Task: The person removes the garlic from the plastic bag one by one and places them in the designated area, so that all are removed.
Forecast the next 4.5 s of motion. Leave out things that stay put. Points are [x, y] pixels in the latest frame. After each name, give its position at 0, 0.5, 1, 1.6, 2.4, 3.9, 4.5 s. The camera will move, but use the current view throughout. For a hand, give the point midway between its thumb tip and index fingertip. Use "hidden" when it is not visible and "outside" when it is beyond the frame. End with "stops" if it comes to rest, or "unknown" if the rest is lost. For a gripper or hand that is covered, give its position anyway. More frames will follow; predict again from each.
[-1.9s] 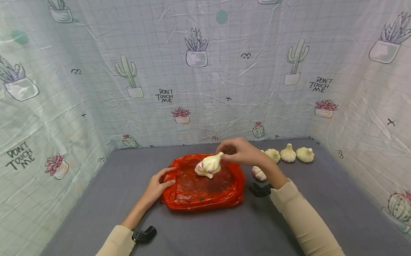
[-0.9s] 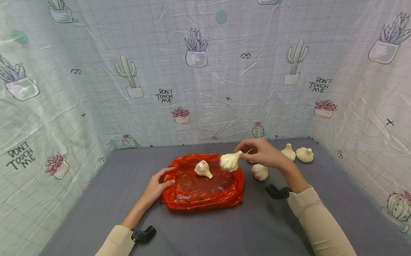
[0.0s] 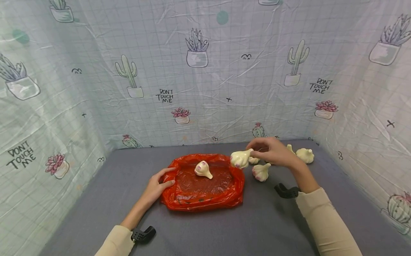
white garlic bulb: [240, 159] [245, 158] [251, 156] [262, 155] [276, 154] [285, 160] [284, 166]
right hand: [247, 153] [252, 151] [259, 149] [270, 148] [286, 147] [292, 153] [292, 158]

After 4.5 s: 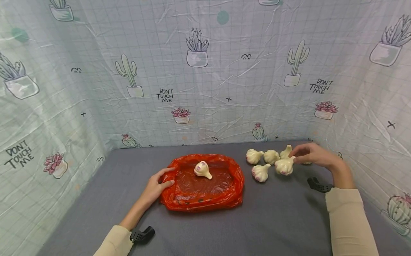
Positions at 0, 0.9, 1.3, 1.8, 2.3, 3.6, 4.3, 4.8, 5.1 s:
right hand: [292, 159] [286, 162] [285, 162] [285, 164] [286, 164] [286, 160] [284, 156] [280, 152] [276, 151]

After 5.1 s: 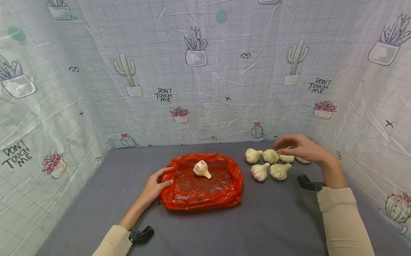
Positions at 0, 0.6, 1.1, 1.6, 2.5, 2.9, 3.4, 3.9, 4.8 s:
right hand: [275, 150] [267, 150] [261, 150] [254, 151] [245, 155] [238, 160] [229, 162] [220, 163] [201, 164]

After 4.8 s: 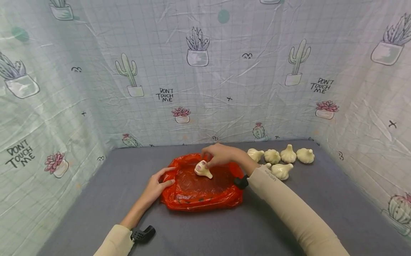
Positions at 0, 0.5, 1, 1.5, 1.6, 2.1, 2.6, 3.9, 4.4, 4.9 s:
white garlic bulb with purple streaks: [202, 169] [201, 171] [202, 174] [201, 173] [200, 172] [202, 169] [204, 165] [222, 153] [233, 152] [245, 151]
right hand: [202, 164] [198, 172] [197, 178] [196, 173] [196, 173] [197, 171] [199, 167] [218, 156] [229, 153] [241, 153]

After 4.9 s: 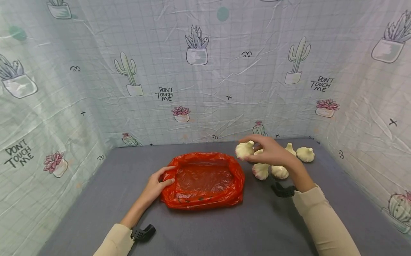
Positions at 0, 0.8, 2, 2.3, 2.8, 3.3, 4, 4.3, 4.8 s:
white garlic bulb with purple streaks: [245, 150] [258, 149] [285, 150] [293, 150] [302, 154] [305, 161] [301, 167] stops
right hand: [240, 151] [256, 150] [281, 150] [290, 150] [298, 154] [303, 161] [299, 167] stops

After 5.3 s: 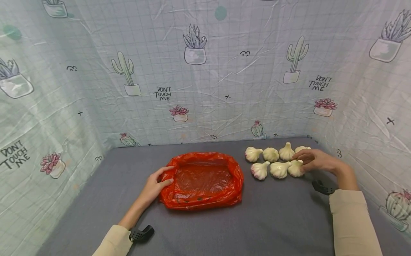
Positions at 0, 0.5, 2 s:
right hand: [296, 164] [297, 157] [289, 155]

